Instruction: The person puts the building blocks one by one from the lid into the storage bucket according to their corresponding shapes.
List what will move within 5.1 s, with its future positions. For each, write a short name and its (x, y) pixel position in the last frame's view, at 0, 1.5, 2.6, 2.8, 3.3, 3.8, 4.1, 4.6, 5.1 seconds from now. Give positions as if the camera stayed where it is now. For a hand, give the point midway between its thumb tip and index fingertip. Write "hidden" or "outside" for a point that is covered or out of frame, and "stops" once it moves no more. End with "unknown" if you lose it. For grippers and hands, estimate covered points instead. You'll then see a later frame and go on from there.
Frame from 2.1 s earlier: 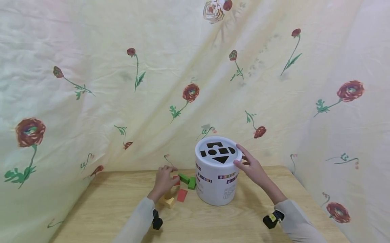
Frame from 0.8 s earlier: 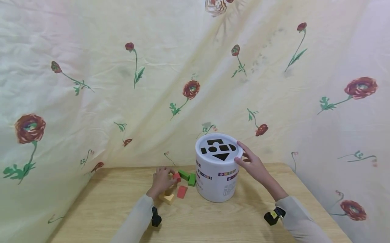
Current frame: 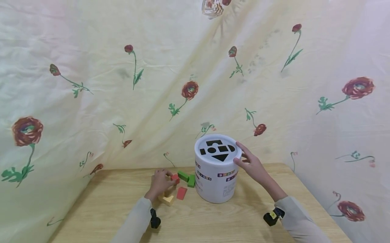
red cube block: (175, 178) (180, 154) (205, 142) (208, 141) (216, 141) (221, 141) (222, 141) (222, 144) (223, 146)
left hand: (181, 180) (185, 154) (210, 143) (213, 142) (221, 141) (226, 139) (226, 140) (227, 143) (228, 144)

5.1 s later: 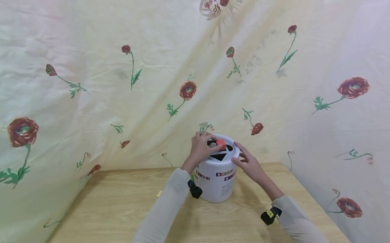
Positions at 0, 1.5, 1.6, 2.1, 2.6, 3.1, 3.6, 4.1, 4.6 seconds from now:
left hand: (226, 143) (225, 143) (225, 143) (223, 141) (205, 140) (189, 151) (193, 176) (196, 185) (196, 187)

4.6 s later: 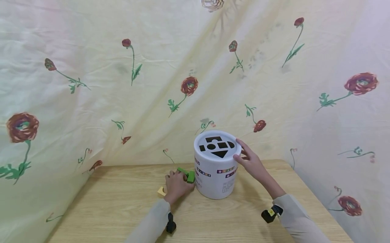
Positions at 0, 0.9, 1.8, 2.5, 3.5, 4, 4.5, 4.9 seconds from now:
green rectangular block: (191, 177) (190, 176) (189, 175) (183, 175) (189, 143) (200, 141) stops
left hand: (197, 184) (195, 181) (192, 179) (190, 170) (193, 140) (205, 135) (208, 137) (208, 139)

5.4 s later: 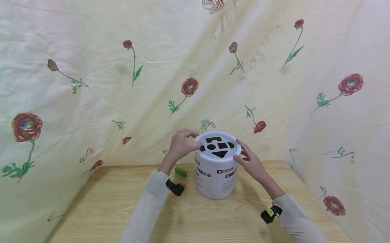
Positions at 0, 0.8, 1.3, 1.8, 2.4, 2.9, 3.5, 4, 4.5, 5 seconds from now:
left hand: (206, 140) (193, 154) (187, 168) (192, 174) (189, 176) (186, 173) stops

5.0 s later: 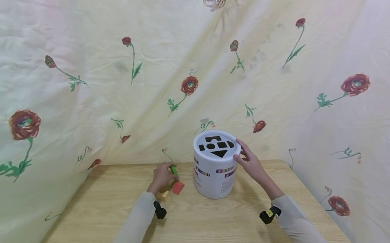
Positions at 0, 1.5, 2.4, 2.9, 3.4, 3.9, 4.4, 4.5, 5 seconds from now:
green rectangular block: (174, 172) (180, 153) (195, 140) (198, 141) (199, 141) (201, 142) hidden hidden hidden
left hand: (184, 171) (188, 148) (203, 134) (206, 135) (208, 135) (209, 137) (209, 139) (208, 140) (196, 144)

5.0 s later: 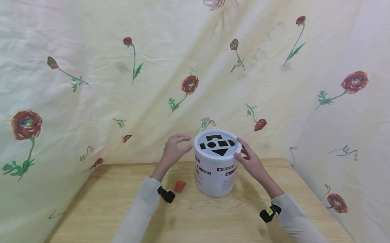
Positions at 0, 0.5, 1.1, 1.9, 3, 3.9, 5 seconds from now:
red triangular block: (179, 186) (179, 186) (179, 186) (181, 186) (185, 185) (183, 168) (209, 142)
left hand: (198, 143) (191, 157) (188, 173) (187, 183) (194, 188) (192, 170) (218, 142)

